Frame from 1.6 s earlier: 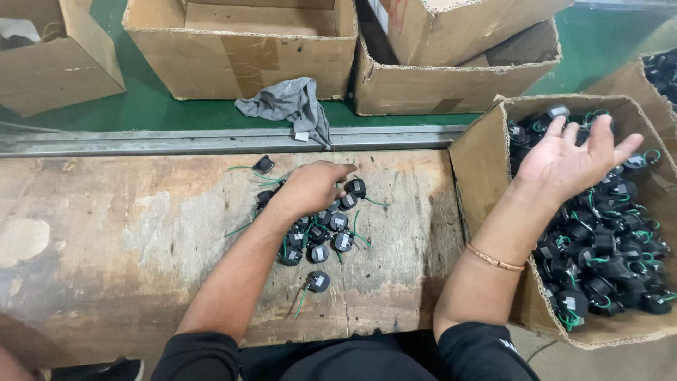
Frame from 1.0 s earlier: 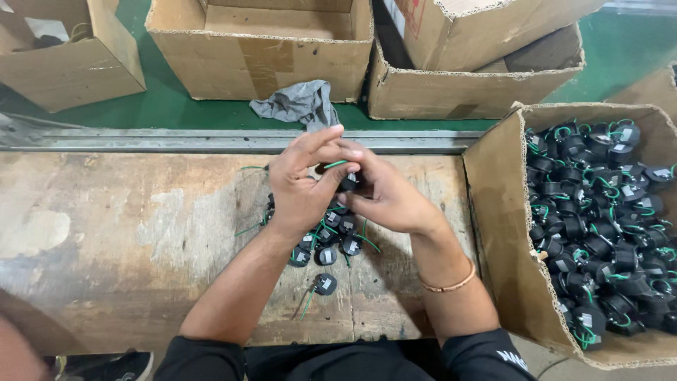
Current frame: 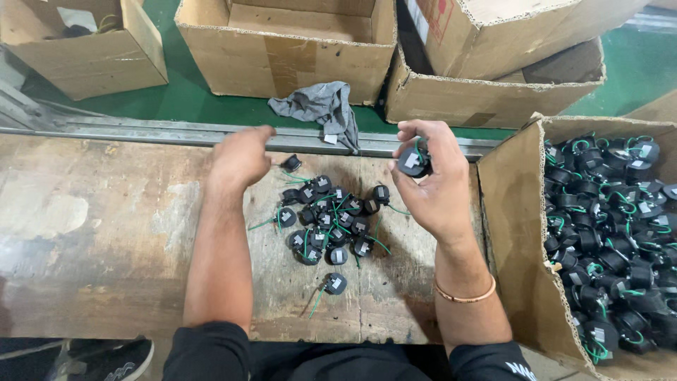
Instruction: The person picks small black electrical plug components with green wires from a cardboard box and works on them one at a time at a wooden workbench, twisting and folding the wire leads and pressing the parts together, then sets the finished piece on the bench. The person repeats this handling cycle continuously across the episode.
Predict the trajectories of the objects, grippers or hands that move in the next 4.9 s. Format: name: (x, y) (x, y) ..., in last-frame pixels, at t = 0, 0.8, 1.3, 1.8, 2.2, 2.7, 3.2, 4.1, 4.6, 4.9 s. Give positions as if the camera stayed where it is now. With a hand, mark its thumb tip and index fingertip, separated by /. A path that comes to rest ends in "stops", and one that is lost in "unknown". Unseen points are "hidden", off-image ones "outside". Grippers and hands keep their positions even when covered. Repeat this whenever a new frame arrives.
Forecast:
black round component with green wire: (414, 161) (408, 168) (387, 186) (400, 186) (413, 186) (430, 186) (440, 168) hidden hidden (441, 152)
black round component with green wire: (291, 163) (307, 152) (371, 173) (388, 186) (383, 197) (429, 154) (448, 144) (400, 179) (409, 171) (461, 140)
black round component with green wire: hidden hidden hidden hidden (324, 184) (346, 155) (343, 153) (377, 178) (386, 172) (486, 135)
left hand: (278, 161)/(276, 136) (292, 166)/(302, 141) (371, 172)/(355, 157) (356, 178)/(366, 164) (373, 193)/(358, 183) (352, 146)/(343, 134) (340, 146)/(348, 137) (371, 180)/(363, 168) (336, 173)/(327, 150) (309, 182)/(300, 165)
right hand: (392, 163)/(404, 130) (375, 181)/(384, 128) (361, 190)/(361, 154) (388, 198)/(370, 170) (395, 210)/(369, 190) (451, 164)/(430, 120) (471, 139)/(448, 124) (368, 200)/(377, 161) (372, 195)/(384, 152) (485, 149)/(482, 129)

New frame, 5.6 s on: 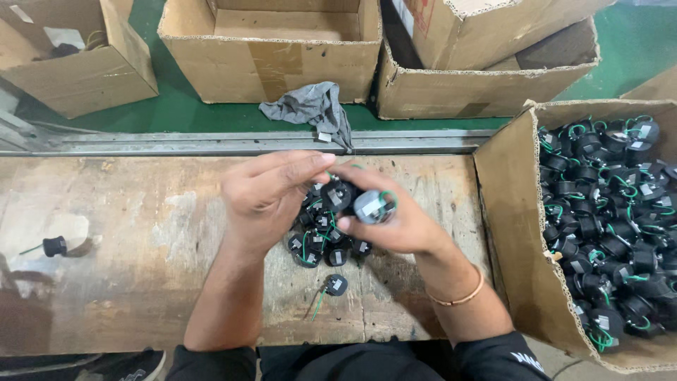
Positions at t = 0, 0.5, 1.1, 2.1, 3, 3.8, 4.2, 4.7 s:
black round component with green wire: (371, 206) (381, 196) (568, 141) hidden hidden hidden hidden hidden
black round component with green wire: (337, 195) (351, 183) (565, 115) hidden hidden hidden hidden hidden
black round component with green wire: hidden hidden hidden hidden (299, 166) (376, 220) (383, 200) (395, 186)
left hand: (306, 166)/(326, 152) (334, 182)/(334, 169) (326, 169)/(313, 148) (343, 181)/(346, 148) (300, 179)/(298, 157) (358, 176)/(363, 151) (366, 199)/(361, 184) (367, 200)/(361, 176)
right hand: (344, 226)/(337, 179) (342, 210)/(342, 176) (538, 135)/(561, 112) (585, 150)/(661, 142) (538, 146)/(594, 129) (380, 239)/(368, 209) (377, 219)/(372, 179) (390, 194)/(392, 170)

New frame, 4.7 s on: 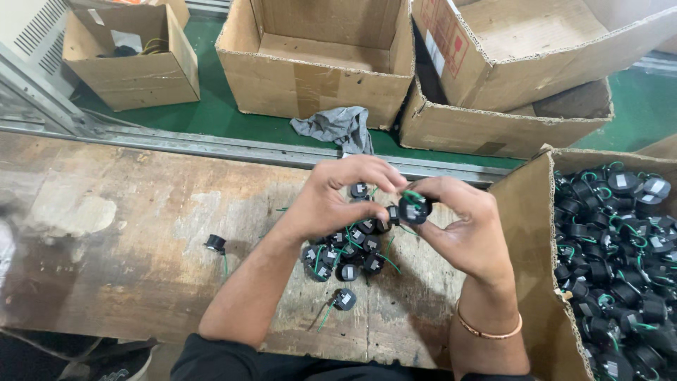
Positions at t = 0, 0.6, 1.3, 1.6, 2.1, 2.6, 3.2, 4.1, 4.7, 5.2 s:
black round component with green wire: (414, 208) (469, 198) (417, 219) (427, 217) hidden hidden hidden hidden hidden hidden
black round component with green wire: (360, 190) (366, 189) (396, 214) (402, 212) (492, 186) (466, 190) (424, 200) (427, 193) hidden hidden
black round component with green wire: hidden hidden hidden hidden hidden (380, 188) (406, 211) (444, 205) (407, 218) (409, 221)
black round component with green wire: hidden hidden hidden hidden hidden hidden hidden (355, 210) (376, 212) (380, 212)
left hand: (386, 218)/(384, 194) (367, 197)/(375, 169) (388, 193)/(396, 185) (406, 210)/(390, 199) (376, 196)/(369, 165) (367, 184)/(375, 175) (395, 218)/(388, 204) (336, 204)/(349, 199) (376, 194)/(386, 182) (387, 199)/(367, 190)
right hand: (408, 216)/(412, 192) (447, 202)/(446, 172) (381, 243)/(384, 205) (386, 232)/(416, 213) (463, 186)/(490, 161) (430, 212)/(442, 164) (382, 227)/(394, 205) (401, 213)/(413, 183) (370, 235)/(377, 196) (371, 230)/(381, 195)

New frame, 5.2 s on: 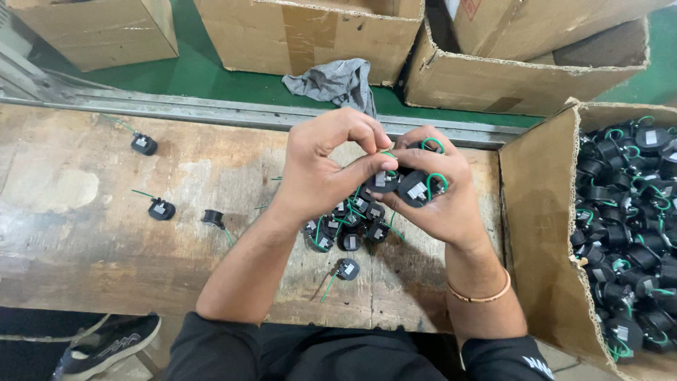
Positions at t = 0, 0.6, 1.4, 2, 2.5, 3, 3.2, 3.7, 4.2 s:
black round component with green wire: (416, 188) (531, 175) (410, 169) (412, 186) (517, 150) hidden hidden hidden (439, 160)
black round component with green wire: (384, 179) (500, 150) (386, 154) (409, 155) (521, 114) (547, 114) (544, 115) (398, 138) (433, 132)
black round component with green wire: hidden hidden (354, 161) (383, 155) (480, 123) (523, 103) (520, 102) (460, 111) (402, 120)
black round component with green wire: hidden hidden hidden hidden (339, 121) (352, 136) (357, 143) (374, 168) (386, 144)
left hand: (393, 164)/(370, 155) (329, 190)/(333, 175) (364, 130)/(357, 115) (389, 138)/(366, 135) (357, 122)/(337, 89) (345, 141)/(350, 141) (350, 134)/(358, 130) (370, 136)/(375, 127) (372, 142)/(371, 127)
right hand: (374, 198)/(385, 160) (477, 175)/(502, 143) (381, 175)/(367, 138) (382, 170)/(411, 135) (465, 146)/(509, 106) (534, 117)/(550, 101) (533, 117)/(546, 99) (391, 156)/(388, 122) (398, 157)/(424, 119)

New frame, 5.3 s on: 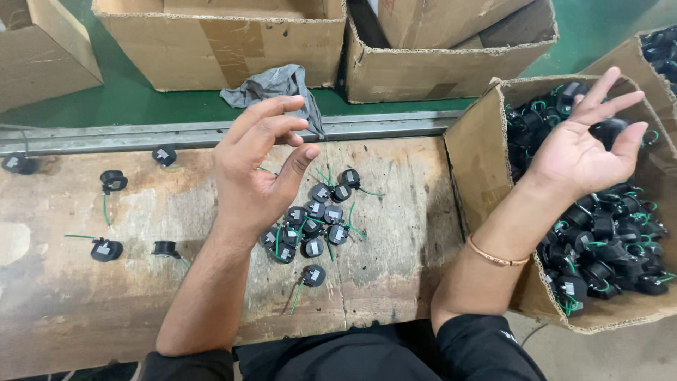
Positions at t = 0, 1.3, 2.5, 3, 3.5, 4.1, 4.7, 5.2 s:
black round component with green wire: hidden (335, 174) (414, 150) (401, 161) (387, 177) (391, 165) hidden hidden
black round component with green wire: hidden hidden hidden (321, 131) (364, 169) (365, 168) (353, 172) (414, 152)
left hand: (316, 143)/(302, 121) (326, 154)/(322, 147) (352, 190)/(341, 174) (327, 149)/(309, 133) (341, 154)/(328, 145) (344, 185)/(347, 152) (359, 169)/(332, 160) (353, 183)/(372, 156)
right hand: (646, 116)/(596, 88) (332, 211)/(319, 143) (388, 147)/(394, 108) (366, 182)/(364, 122) (350, 194)/(343, 163) (352, 192)/(354, 155) (348, 184)/(344, 157) (381, 162)/(397, 132)

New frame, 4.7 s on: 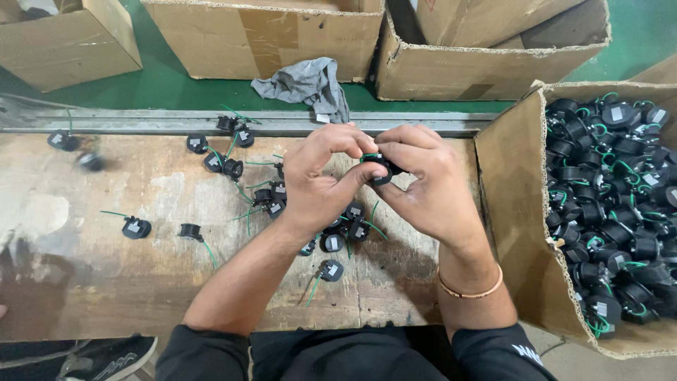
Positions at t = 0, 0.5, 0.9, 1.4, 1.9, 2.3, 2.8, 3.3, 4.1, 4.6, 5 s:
black round component with green wire: (380, 170) (446, 154) (455, 152) (459, 147) (458, 143) (407, 170) hidden hidden hidden hidden hidden
black round component with green wire: (377, 179) (377, 179) (369, 170) (361, 161) (364, 138) (383, 176) (388, 195) (393, 166) (479, 157) stops
left hand: (385, 168)/(359, 157) (376, 180)/(398, 155) (346, 165)/(350, 160) (369, 169)/(365, 132) (358, 148)/(362, 125) (395, 183)/(352, 131) (368, 159)/(367, 114) (378, 171)/(373, 156) (364, 200)/(366, 198) (355, 175)/(356, 173) (328, 121)/(307, 127)
right hand: (373, 182)/(371, 154) (410, 162)/(429, 132) (422, 150)/(419, 134) (418, 160)/(430, 126) (410, 168)/(426, 114) (370, 200)/(372, 160) (379, 227)/(381, 181) (381, 190)/(390, 153) (428, 170)/(469, 141) (428, 163)/(473, 132) (428, 166)/(472, 137)

